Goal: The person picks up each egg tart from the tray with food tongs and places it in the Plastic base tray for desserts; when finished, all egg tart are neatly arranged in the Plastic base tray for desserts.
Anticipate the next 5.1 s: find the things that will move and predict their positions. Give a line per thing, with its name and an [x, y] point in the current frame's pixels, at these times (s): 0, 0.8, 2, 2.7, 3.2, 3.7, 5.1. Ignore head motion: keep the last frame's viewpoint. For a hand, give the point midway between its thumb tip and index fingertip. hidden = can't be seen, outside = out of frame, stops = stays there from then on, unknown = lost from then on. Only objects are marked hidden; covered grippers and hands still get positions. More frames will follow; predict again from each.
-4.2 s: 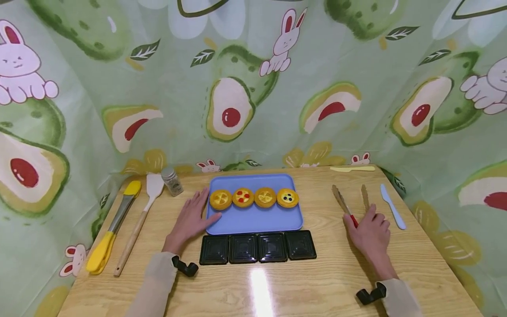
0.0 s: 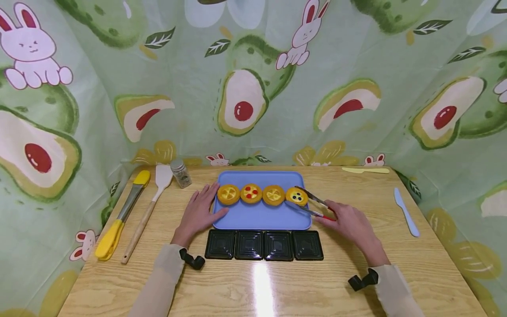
metal tongs with red handles: [322, 210] [309, 209] [253, 239] [250, 242] [250, 241] [257, 229] [299, 206]
egg tart with blueberries: [296, 197] [283, 197] [221, 236] [220, 240] stops
right hand: [321, 215] [311, 216] [252, 238] [250, 241] [251, 239] [260, 230] [300, 209]

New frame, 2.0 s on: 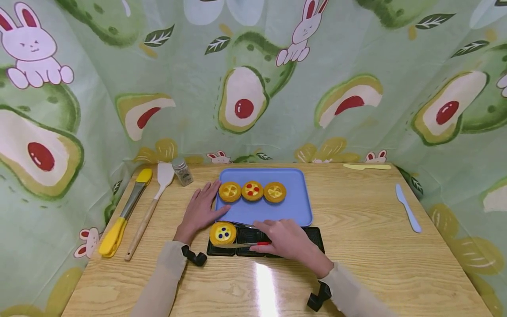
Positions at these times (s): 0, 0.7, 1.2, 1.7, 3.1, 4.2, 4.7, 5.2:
metal tongs with red handles: [254, 236] [251, 239] [251, 238] [258, 227] [300, 203] stops
right hand: [253, 235] [252, 238] [252, 236] [261, 227] [301, 207] [303, 211] stops

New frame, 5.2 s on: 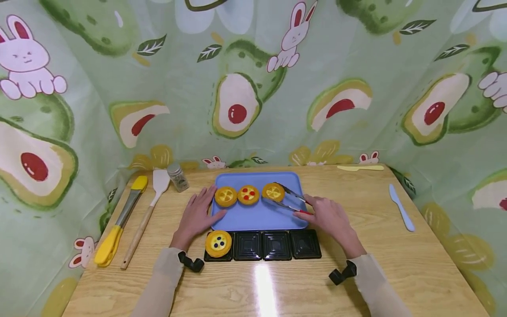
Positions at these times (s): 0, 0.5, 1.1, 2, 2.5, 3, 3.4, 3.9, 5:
metal tongs with red handles: [298, 205] [296, 204] [286, 214] [279, 243] [279, 244] [278, 244] [278, 242] [281, 233] [277, 203]
egg tart with yellow fruit pieces: [273, 193] [270, 194] [258, 207] [247, 241] stops
right hand: [301, 211] [298, 210] [292, 221] [280, 244] [280, 244] [279, 243] [281, 243] [281, 233] [277, 205]

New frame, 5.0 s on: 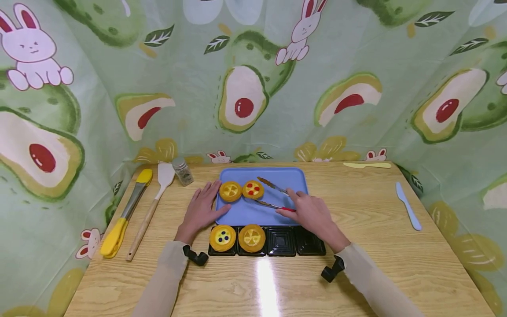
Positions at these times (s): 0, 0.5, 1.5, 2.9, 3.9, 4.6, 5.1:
metal tongs with red handles: [282, 200] [279, 200] [280, 200] [311, 234] [313, 247] [315, 248] [315, 234]
egg tart with red berries: [253, 190] [253, 190] [254, 191] [280, 223] [281, 238] stops
right hand: [283, 201] [279, 200] [280, 202] [310, 233] [313, 247] [313, 248] [313, 234]

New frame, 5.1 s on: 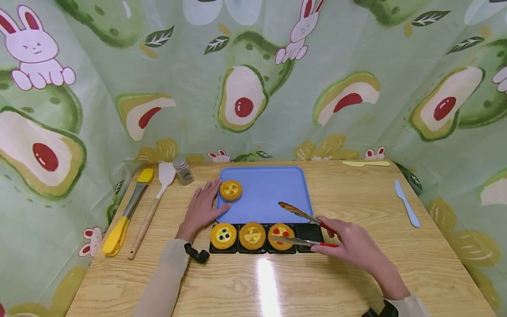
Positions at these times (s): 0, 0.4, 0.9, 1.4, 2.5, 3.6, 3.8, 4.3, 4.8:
metal tongs with red handles: [314, 232] [307, 210] [281, 198] [263, 193] [261, 194] [302, 207] [319, 214] [344, 241] [349, 250]
egg tart with yellow fruit pieces: [231, 190] [231, 190] [231, 190] [231, 190] [232, 189] [266, 195] [280, 198] [305, 223] [311, 234]
right hand: [312, 231] [307, 217] [284, 206] [267, 197] [265, 197] [303, 211] [317, 218] [343, 246] [351, 258]

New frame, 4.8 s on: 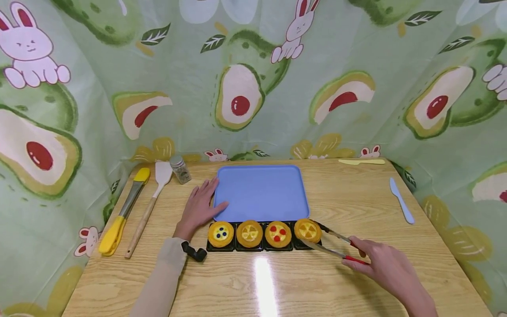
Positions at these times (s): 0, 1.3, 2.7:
metal tongs with red handles: [345, 247] [348, 212] [341, 196]
right hand: [347, 255] [347, 222] [340, 203]

